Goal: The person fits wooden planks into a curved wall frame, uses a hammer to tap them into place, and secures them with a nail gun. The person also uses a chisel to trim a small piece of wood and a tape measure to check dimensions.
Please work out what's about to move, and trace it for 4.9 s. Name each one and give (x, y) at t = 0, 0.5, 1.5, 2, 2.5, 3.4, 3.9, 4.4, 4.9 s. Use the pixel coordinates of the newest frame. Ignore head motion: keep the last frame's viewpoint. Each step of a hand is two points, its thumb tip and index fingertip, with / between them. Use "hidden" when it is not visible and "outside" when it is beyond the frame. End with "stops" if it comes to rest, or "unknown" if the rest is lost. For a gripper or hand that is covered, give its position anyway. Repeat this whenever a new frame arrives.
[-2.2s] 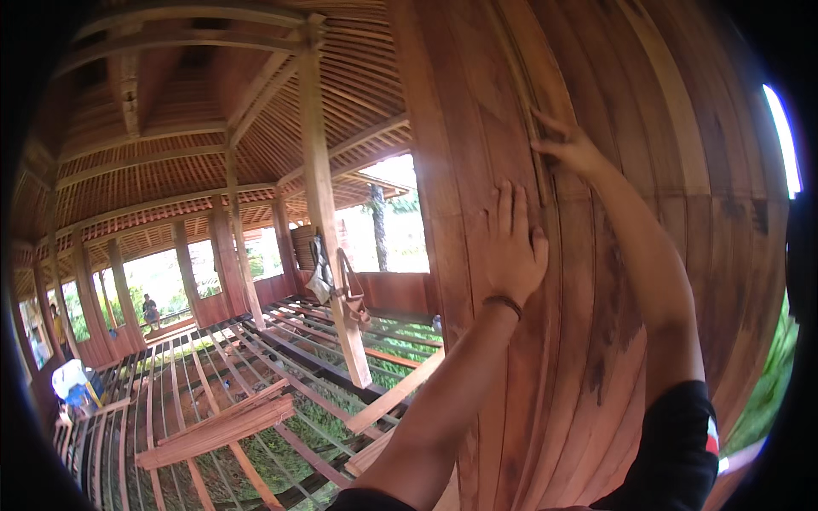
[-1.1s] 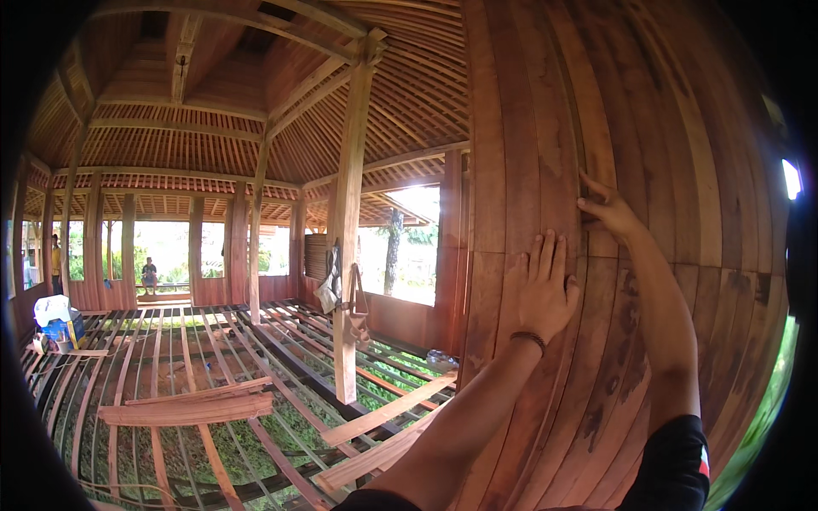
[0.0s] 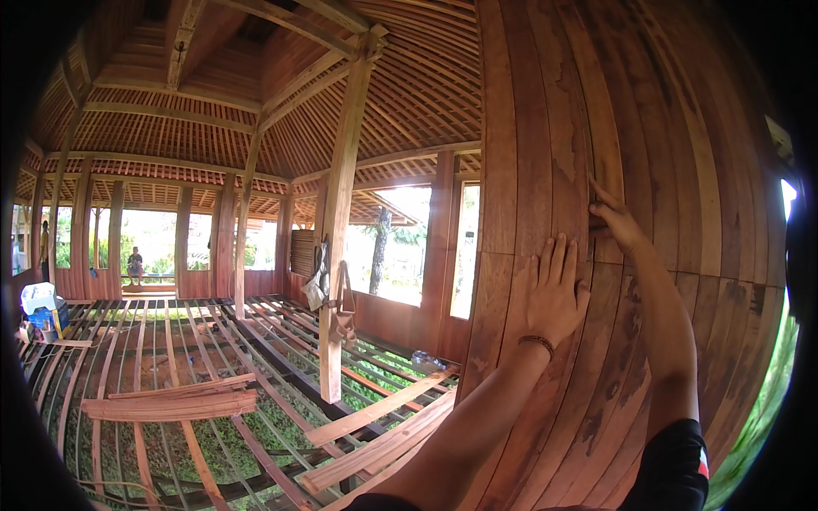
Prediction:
light brown wooden plank: (596, 138) (596, 148) (568, 168) (559, 163) (554, 171) (550, 171) (556, 159) (552, 165) (552, 167)
right hand: (592, 207)/(589, 179) (588, 209)/(586, 173) (563, 212)/(565, 181) (550, 206)/(549, 177) (548, 206)/(546, 177) (539, 211)/(545, 187) (544, 207)/(545, 185) (547, 207)/(547, 184) (553, 205)/(550, 182)

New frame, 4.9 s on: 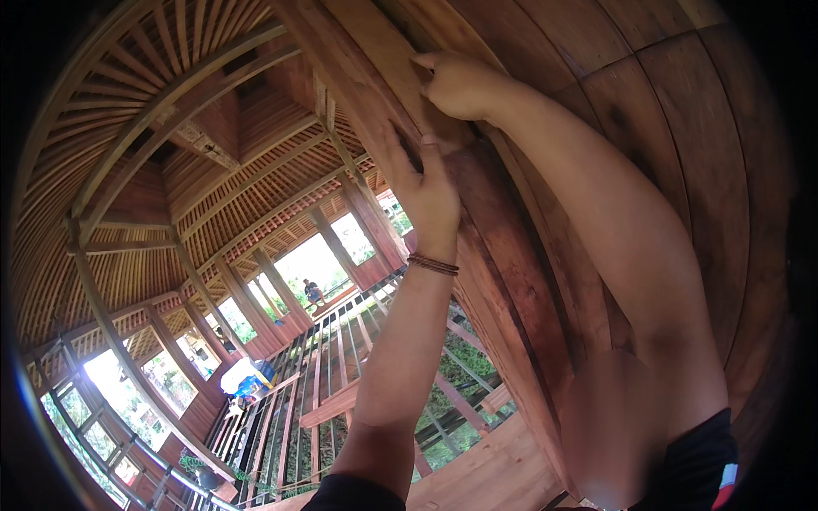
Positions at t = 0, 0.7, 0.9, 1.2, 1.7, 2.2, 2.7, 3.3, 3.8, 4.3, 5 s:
light brown wooden plank: (383, 54) (387, 53) (388, 57) (422, 94) (426, 88) (429, 81) (393, 62) (369, 24) (367, 23) (383, 20) outside
left hand: (426, 139)/(386, 122) (422, 142)/(390, 126) (421, 142)/(389, 125) (426, 139)/(392, 124) (431, 133)/(388, 122) (429, 142)/(395, 125) (422, 153)/(395, 127) (426, 154)/(397, 128) (438, 150)/(407, 125) (468, 171)/(427, 139) (505, 191)/(462, 144)
right hand: (420, 86)/(414, 58) (429, 95)/(415, 62) (436, 90)/(420, 61) (430, 91)/(419, 65) (446, 57)/(434, 46) (435, 67)/(433, 54) (405, 65)/(411, 39) (400, 69)/(409, 44) (396, 104)/(400, 45) (415, 93)/(417, 39) (426, 69)/(435, 14)

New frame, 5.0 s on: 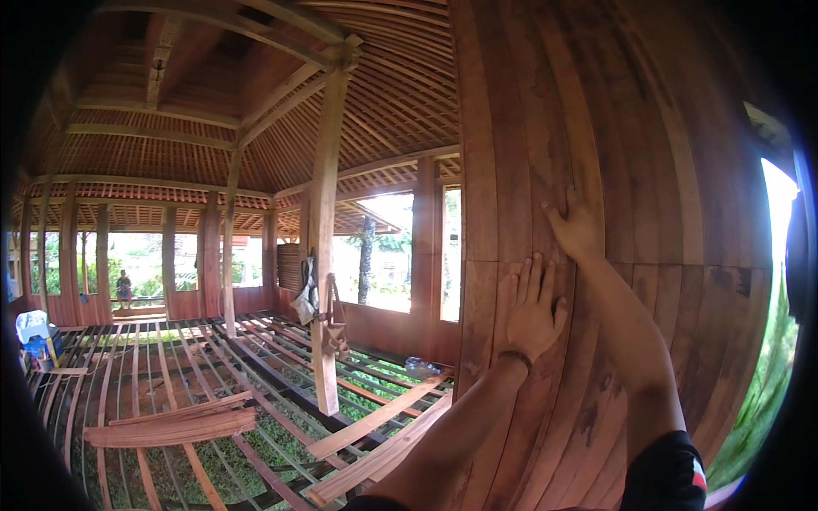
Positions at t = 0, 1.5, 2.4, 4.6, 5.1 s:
light brown wooden plank: (552, 134) (553, 175) (538, 179) hidden hidden
left hand: (559, 299)/(549, 261) (547, 220)/(547, 215) (527, 213)/(513, 207) unknown
right hand: (548, 205)/(567, 180) (541, 284)/(541, 268) (527, 302)/(526, 271) outside unknown

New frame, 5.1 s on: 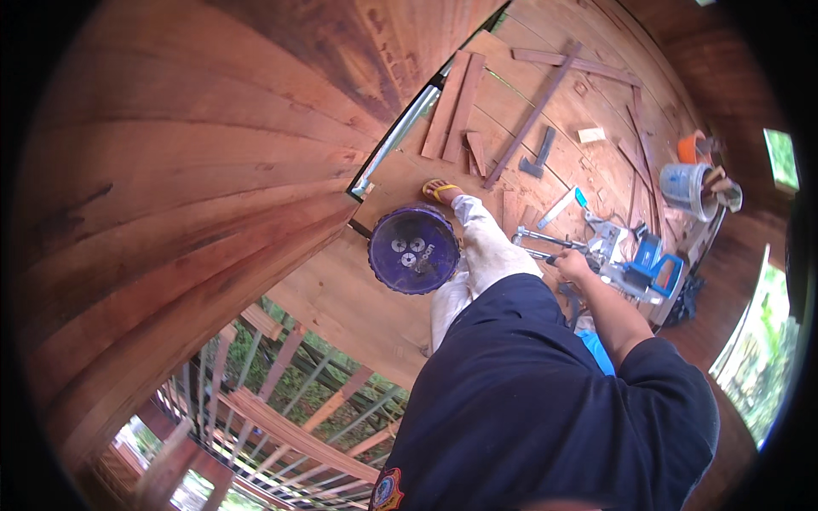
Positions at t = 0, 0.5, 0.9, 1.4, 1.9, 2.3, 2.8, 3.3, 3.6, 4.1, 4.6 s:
black-handled hatchet: (541, 153) (541, 153) (541, 153) (539, 152) (524, 196) (403, 180) hidden hidden hidden hidden hidden
right hand: (557, 260)/(557, 259) (535, 245)/(535, 241) (535, 223)/(536, 222) (538, 179)/(538, 167) (520, 200)/(526, 204) (398, 175)/(393, 174) unknown

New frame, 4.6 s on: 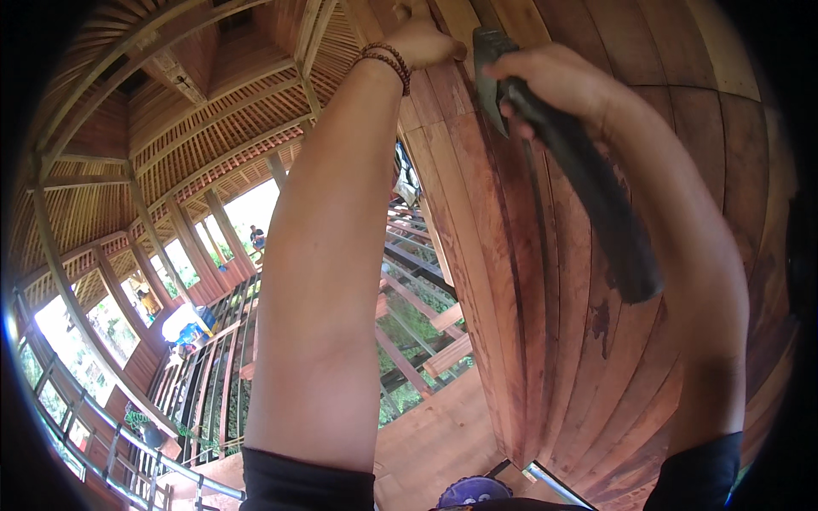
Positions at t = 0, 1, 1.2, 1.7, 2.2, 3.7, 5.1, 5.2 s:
light brown wooden plank: (465, 38) (477, 44) (478, 46) (473, 47) (476, 41) outside stops
black-handled hatchet: (552, 138) (582, 115) (583, 121) (572, 109) (545, 164) (648, 325) stops
left hand: (463, 55)/(420, 4) (472, 52)/(451, 22) (471, 52)/(445, 15) (468, 55)/(429, 4) (465, 56)/outside (479, 65)/(463, 47) (485, 76)/(464, 48) (483, 73)/(465, 44)
right hand: (485, 69)/(502, 103) (512, 48)/(516, 77) (529, 53)/(526, 84) (485, 62)/(500, 86) (468, 109)/(492, 112) (631, 352)/(644, 294) stops

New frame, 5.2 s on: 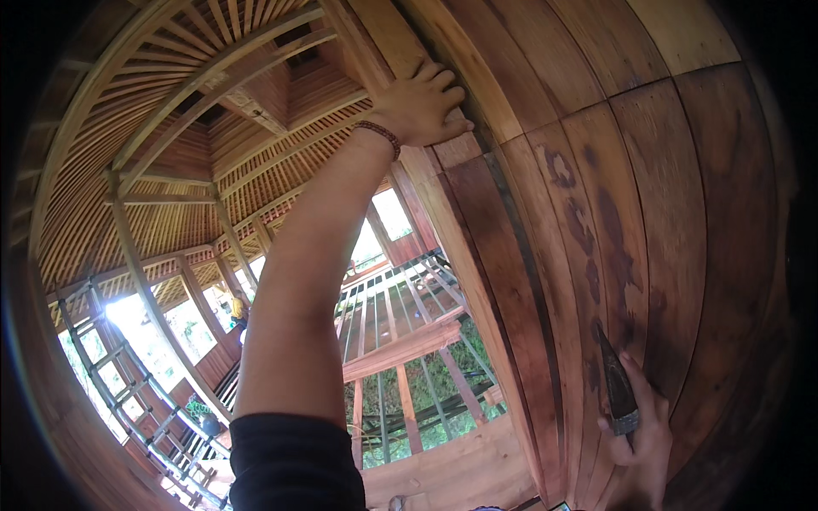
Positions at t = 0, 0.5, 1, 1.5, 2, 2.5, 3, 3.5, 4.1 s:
light brown wooden plank: (401, 57) (455, 146) hidden hidden hidden hidden hidden hidden hidden
black-handled hatchet: (620, 391) (638, 397) (623, 478) outside outside outside hidden outside outside
purple plastic bucket: outside outside outside outside outside outside outside outside (460, 501)
left hand: (467, 124)/(451, 96) (441, 136)/(434, 94) outside/(375, 507) outside outside outside outside outside (472, 493)/(470, 499)
right hand: (600, 419)/(628, 355) (615, 421)/(647, 358) (554, 451)/(587, 402) outside outside outside outside outside outside

